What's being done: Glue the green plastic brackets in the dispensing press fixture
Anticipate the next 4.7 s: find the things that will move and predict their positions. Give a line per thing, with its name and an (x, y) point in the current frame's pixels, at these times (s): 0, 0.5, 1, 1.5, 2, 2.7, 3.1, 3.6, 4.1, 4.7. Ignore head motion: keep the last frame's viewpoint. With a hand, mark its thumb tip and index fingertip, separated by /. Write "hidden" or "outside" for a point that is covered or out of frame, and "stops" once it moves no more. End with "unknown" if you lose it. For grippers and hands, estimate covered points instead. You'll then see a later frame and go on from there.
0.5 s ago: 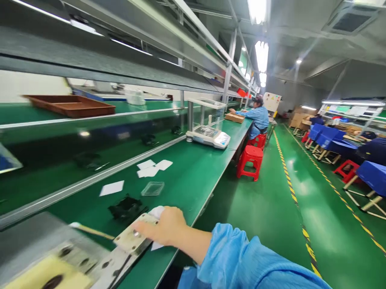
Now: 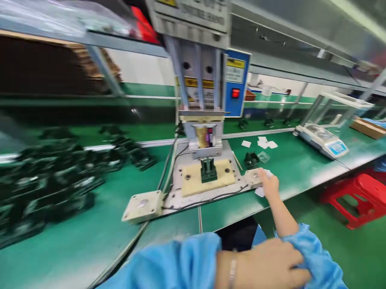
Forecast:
green plastic bracket: (208, 171) (208, 171) (208, 171) (208, 171) (208, 171) (208, 171) (208, 171) (208, 171) (208, 171) (198, 210)
left hand: (292, 288)/(296, 284) outside (160, 211)/(163, 206) (134, 216)/(136, 205) (130, 211)/(134, 202) (138, 206)/(133, 199) (138, 206)/(132, 199) (139, 207)/(132, 200) (193, 182)/(185, 160) (201, 184)/(208, 192)
right hand: (259, 168)/(255, 175) (258, 170)/(257, 174) (259, 172)/(260, 176) (257, 176)/(260, 182) (257, 174)/(260, 179) (258, 171)/(261, 178) (257, 171)/(260, 178) (258, 172)/(261, 178) (257, 173)/(261, 178) (262, 174)/(264, 174)

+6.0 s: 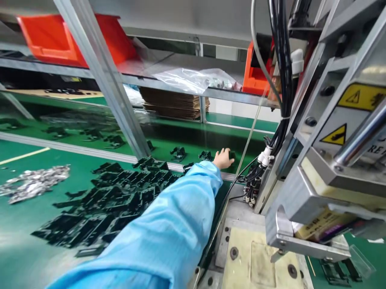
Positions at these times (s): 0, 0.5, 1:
green plastic bracket: (206, 157) (212, 195) (225, 280)

